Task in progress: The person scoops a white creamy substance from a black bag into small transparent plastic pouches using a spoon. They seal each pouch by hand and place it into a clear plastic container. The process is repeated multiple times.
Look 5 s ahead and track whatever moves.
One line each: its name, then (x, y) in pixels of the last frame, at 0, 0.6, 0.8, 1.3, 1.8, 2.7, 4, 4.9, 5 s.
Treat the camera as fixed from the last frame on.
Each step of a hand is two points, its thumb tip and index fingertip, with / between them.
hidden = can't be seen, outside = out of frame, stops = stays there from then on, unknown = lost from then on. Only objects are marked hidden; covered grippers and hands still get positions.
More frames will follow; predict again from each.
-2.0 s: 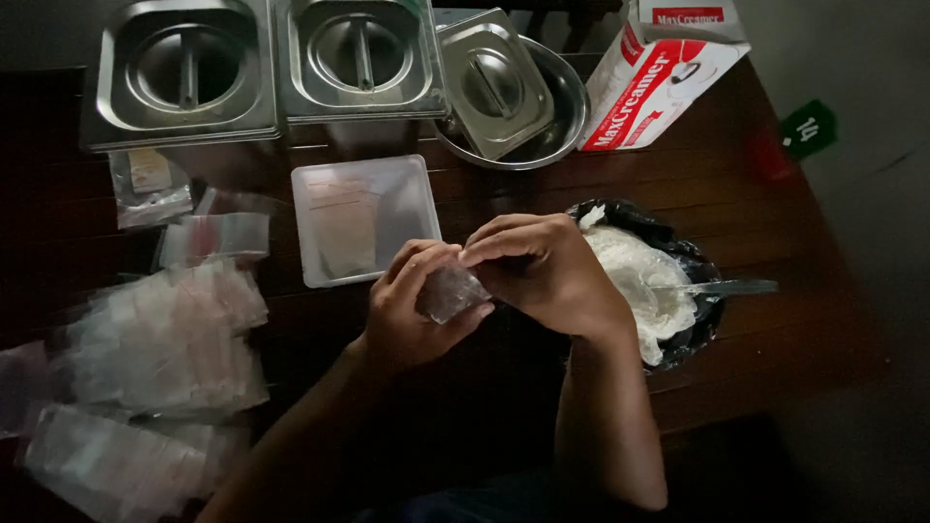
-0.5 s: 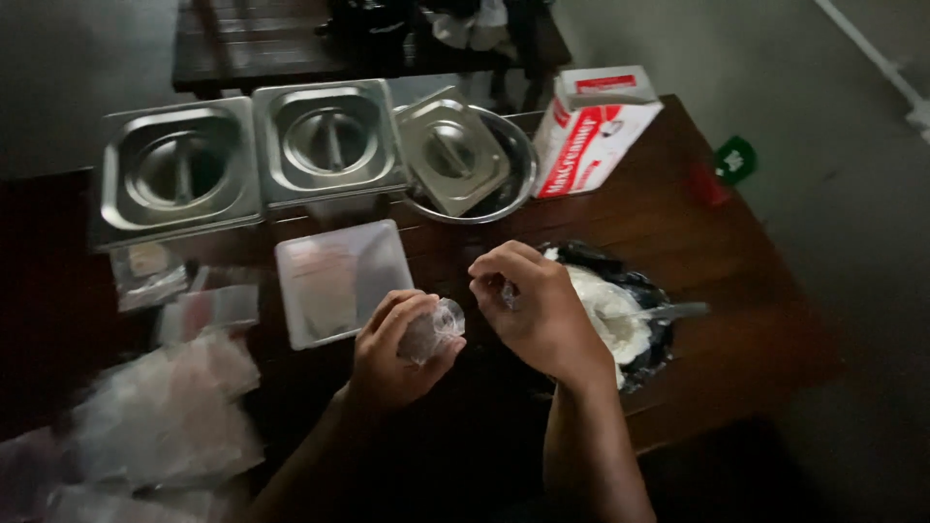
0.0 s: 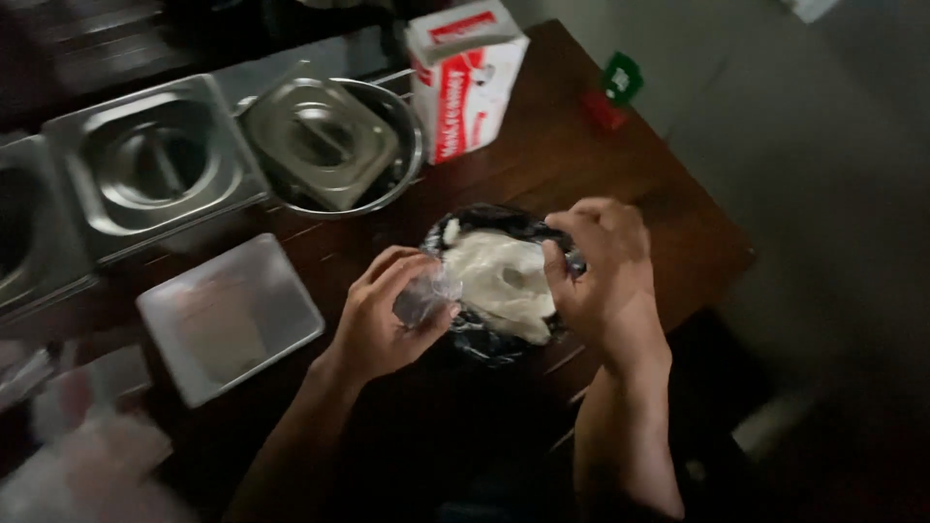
metal spoon: (535, 279) (582, 255) (567, 268) (565, 254) (592, 244) (527, 249) (543, 248) (602, 242) (599, 241)
small clear plastic pouch: (427, 295) (477, 278) (471, 282) (452, 290) (458, 287) (457, 281) (441, 268) (461, 276) (462, 276)
left hand: (452, 300)/(439, 264) (499, 293)/(496, 255) (488, 300)/(487, 261) (472, 306)/(477, 266) (473, 303)/(473, 264) (493, 279)/(467, 250) (465, 267)/(437, 231) (482, 285)/(470, 245) (483, 287)/(471, 246)
right hand: (550, 244)/(550, 224) (558, 262)/(569, 226) (547, 263)/(544, 252) (556, 249)/(558, 246) (617, 216)/(605, 230) (555, 233)/(551, 225) (561, 241)/(564, 237) (648, 220)/(631, 225) (650, 220)/(633, 225)

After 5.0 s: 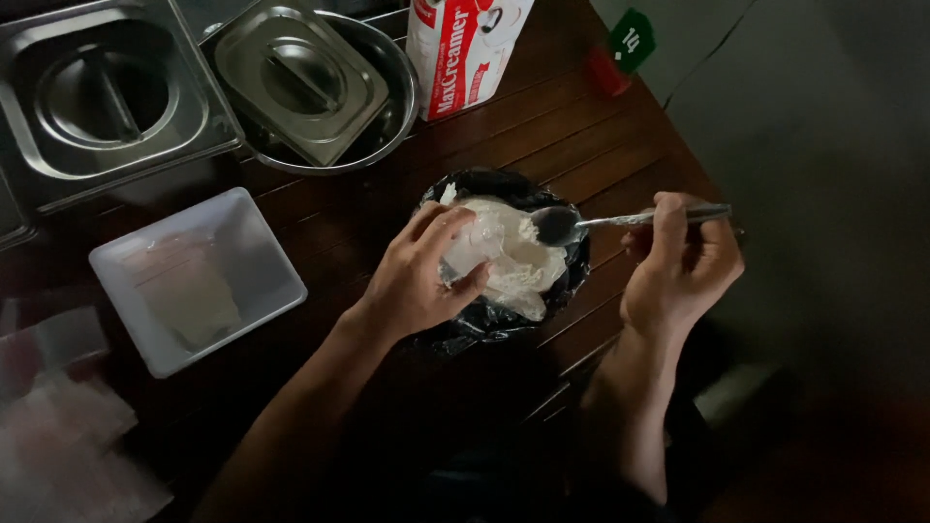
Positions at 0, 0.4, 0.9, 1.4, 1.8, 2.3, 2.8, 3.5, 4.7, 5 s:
metal spoon: (622, 219) (575, 224) (518, 245) (495, 254) (546, 226) (589, 221) (559, 226) (575, 229) (578, 231) (549, 236)
small clear plastic pouch: (466, 248) (463, 257) (432, 249) (422, 246) (422, 247) (428, 240) (445, 240) (444, 241) (452, 249) (449, 248)
left hand: (488, 261)/(479, 217) (497, 259)/(478, 220) (465, 241)/(433, 205) (456, 239)/(415, 207) (455, 241)/(428, 209) (457, 236)/(432, 203) (488, 252)/(447, 206) (478, 252)/(448, 214) (483, 265)/(460, 222) (478, 254)/(459, 223)
right hand: (673, 199)/(653, 204) (618, 198)/(600, 200) (527, 243)/(526, 234) (494, 276)/(489, 261) (578, 224)/(554, 218) (625, 200)/(613, 203) (574, 211)/(567, 211) (606, 205)/(599, 208) (627, 213)/(609, 215) (582, 221)/(572, 213)

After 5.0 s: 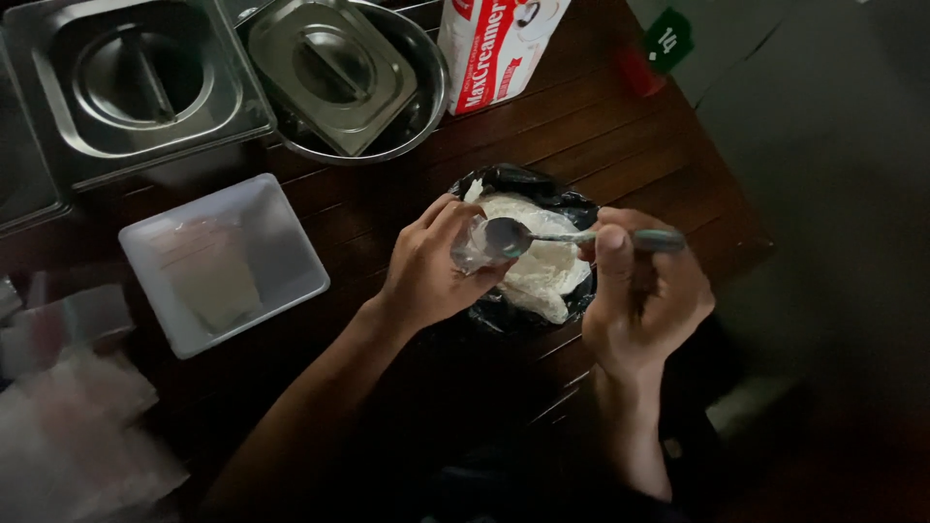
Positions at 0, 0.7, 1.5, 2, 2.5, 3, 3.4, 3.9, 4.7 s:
metal spoon: (575, 237) (552, 251) (575, 242) (608, 226) stops
small clear plastic pouch: (475, 244) (473, 246) (460, 232) (437, 228) (262, 264) (242, 276) (250, 270) (253, 252) (252, 240)
left hand: (504, 252)/(487, 220) (514, 239)/(482, 208) (499, 233)/(456, 214) (490, 247)/(429, 221) (271, 280)/(203, 263) (187, 297)/(184, 296) (202, 299)/(190, 314) (196, 299)/(193, 314) (200, 304)/(199, 313)
right hand: (619, 224)/(607, 215) (564, 254)/(557, 251) (595, 220)/(589, 231) (463, 255)/(482, 211) (257, 255)/(223, 247) (182, 299)/(165, 281) (211, 296)/(205, 251) (212, 310)/(199, 249) (230, 292)/(237, 245)

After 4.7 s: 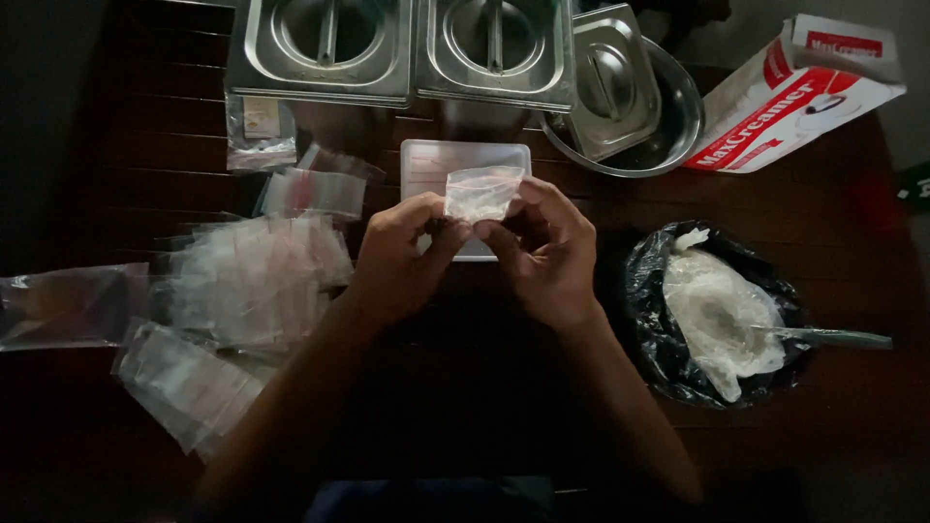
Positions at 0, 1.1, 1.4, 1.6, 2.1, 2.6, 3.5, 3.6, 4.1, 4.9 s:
small clear plastic pouch: (481, 195) (444, 200) (441, 202) (439, 199) (445, 198) (436, 196) stops
small clear plastic pouch: hidden hidden hidden hidden hidden (305, 255) (306, 257) (306, 257) (349, 266) (552, 243)
left hand: (462, 223)/(456, 230) (416, 205)/(421, 180) (416, 199)/(424, 176) (411, 198)/(424, 181) (409, 213)/(425, 191) (283, 274)/(261, 220) (308, 279)/(291, 221) (306, 277)/(290, 220) (369, 296)/(355, 231) (569, 259)/(585, 207)
right hand: (483, 225)/(512, 191) (420, 250)/(419, 216) (437, 263)/(433, 215) (437, 257)/(444, 203) (413, 325)/(426, 311) (408, 342)/(397, 305) (414, 332)/(390, 301) (421, 330)/(382, 300) (438, 306)/(428, 280) (578, 255)/(574, 252)

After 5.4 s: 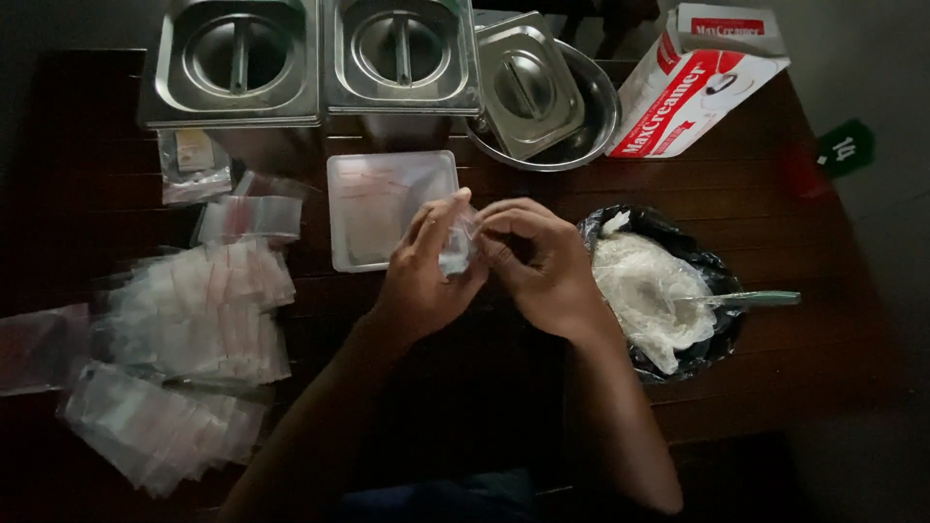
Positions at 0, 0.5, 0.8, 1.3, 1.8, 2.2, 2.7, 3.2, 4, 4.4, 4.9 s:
small clear plastic pouch: (461, 241) (451, 250) (446, 253) (451, 253) (448, 253) (459, 262) (470, 272) (465, 273) (555, 274) (624, 273) (629, 268)
left hand: (477, 245)/(467, 190) (485, 256)/(457, 203) (476, 249)/(450, 208) (480, 246)/(451, 209) (476, 243)/(448, 212) (484, 258)/(456, 220) (506, 278)/(481, 226) (499, 274)/(479, 227) (580, 290)/(585, 239) (648, 290)/(675, 233) (638, 295)/(672, 246)
right hand: (482, 231)/(474, 238) (482, 237)/(465, 247) (471, 241)/(454, 253) (476, 231)/(463, 256) (481, 238)/(464, 243) (492, 244)/(479, 253) (495, 249)/(466, 249) (487, 264)/(464, 262) (702, 230)/(702, 218) (748, 289)/(802, 259) (738, 278)/(730, 268)

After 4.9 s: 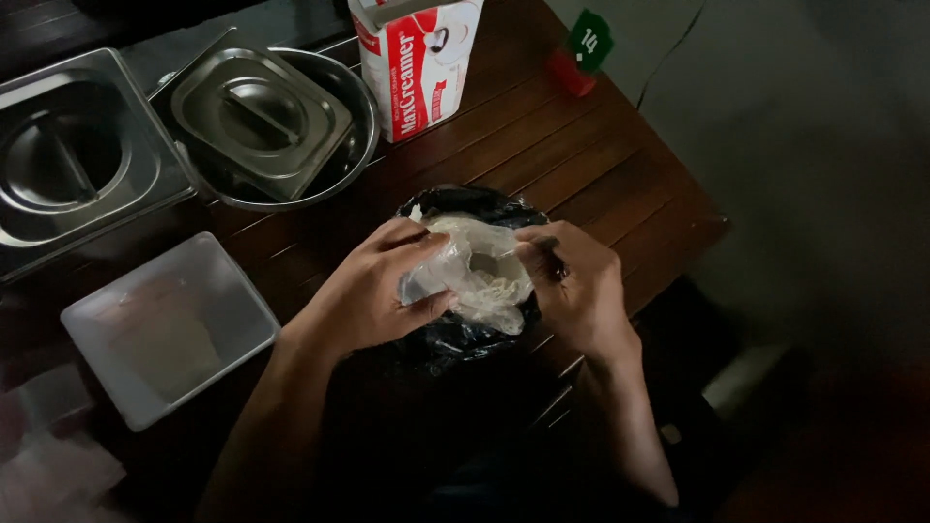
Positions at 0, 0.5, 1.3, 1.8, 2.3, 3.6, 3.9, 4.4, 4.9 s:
metal spoon: (535, 247) (534, 241) (561, 228) (489, 252) (483, 275) (556, 257) (565, 255) (565, 268) (563, 257)
small clear plastic pouch: (432, 272) (427, 270) (436, 277) (423, 272) (412, 266) (412, 250) (415, 257) (430, 260) (434, 269)
left hand: (447, 296)/(453, 237) (442, 290)/(443, 232) (458, 290)/(445, 239) (457, 266)/(427, 221) (449, 259)/(403, 213) (432, 253)/(407, 207) (441, 258)/(419, 212) (462, 268)/(432, 217) (470, 288)/(442, 228)
right hand: (516, 242)/(510, 232) (527, 228)/(528, 233) (588, 198)/(586, 189) (485, 243)/(494, 221) (463, 284)/(464, 265) (576, 235)/(569, 223) (580, 228)/(575, 230) (582, 234)/(574, 236) (582, 227)/(572, 222)

